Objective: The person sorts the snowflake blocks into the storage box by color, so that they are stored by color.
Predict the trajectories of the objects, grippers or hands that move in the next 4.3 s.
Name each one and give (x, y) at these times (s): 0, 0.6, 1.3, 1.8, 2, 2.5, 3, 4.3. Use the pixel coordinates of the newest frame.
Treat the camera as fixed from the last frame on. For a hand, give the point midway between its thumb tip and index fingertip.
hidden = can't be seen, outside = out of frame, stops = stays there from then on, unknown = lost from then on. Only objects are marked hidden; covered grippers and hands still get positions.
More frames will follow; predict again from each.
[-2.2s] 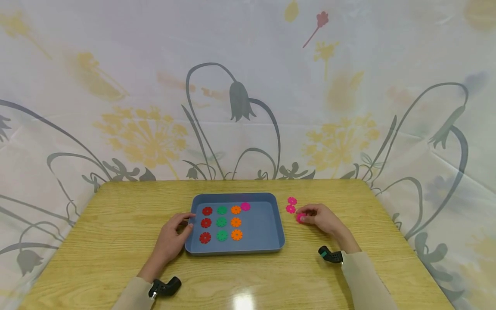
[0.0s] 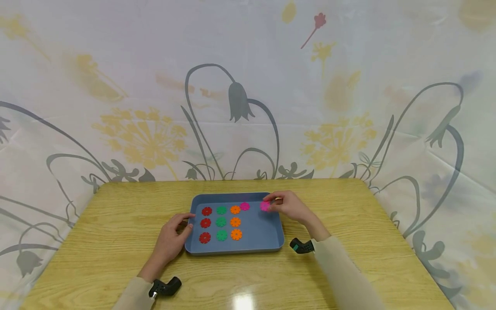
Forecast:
pink snowflake block: (265, 207) (253, 208) (247, 208) (246, 214) stops
right hand: (268, 205) (255, 207) (250, 206) (250, 210) (249, 211) (250, 210) (250, 205) (292, 202)

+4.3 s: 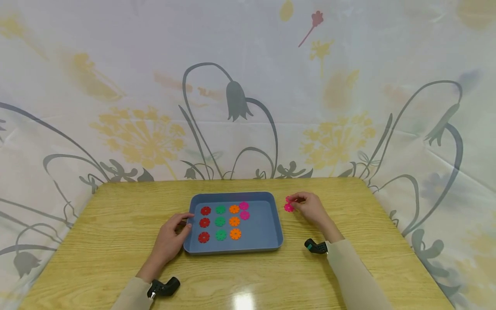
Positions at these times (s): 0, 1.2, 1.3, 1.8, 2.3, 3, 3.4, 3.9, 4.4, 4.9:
pink snowflake block: (289, 208) (291, 211) (291, 211) (292, 212) (291, 213) (292, 209) (293, 204) (282, 200) (265, 205) (251, 214)
right hand: (291, 201) (293, 209) (293, 210) (293, 210) (293, 213) (295, 206) (295, 201) (285, 197) (267, 203) (254, 210)

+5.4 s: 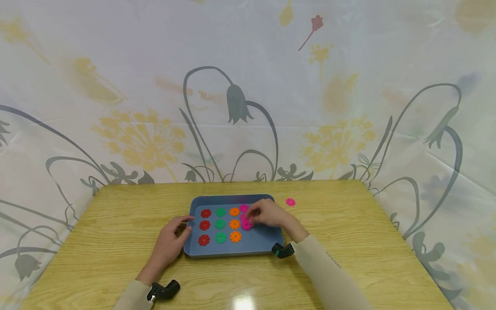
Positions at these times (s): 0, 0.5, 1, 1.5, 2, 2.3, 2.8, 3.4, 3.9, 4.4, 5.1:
pink snowflake block: (291, 201) (291, 201) (291, 201) (290, 202) (290, 202) (290, 202) (290, 204) (293, 205) (295, 203) (292, 201) (276, 201)
right hand: (250, 220) (250, 221) (256, 208) (277, 197) (290, 198) (292, 200) (292, 202) (293, 203) (296, 200) (296, 198) (280, 198)

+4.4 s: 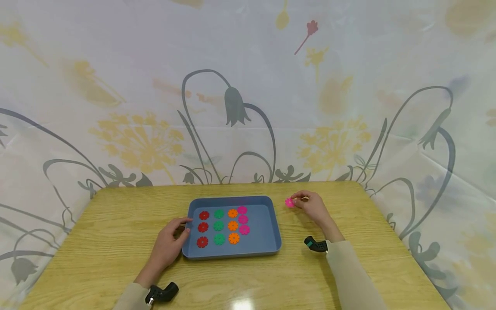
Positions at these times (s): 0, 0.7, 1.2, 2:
pink snowflake block: (290, 202) (274, 202) (257, 217) (247, 237)
right hand: (294, 199) (277, 199) (259, 212) (250, 232)

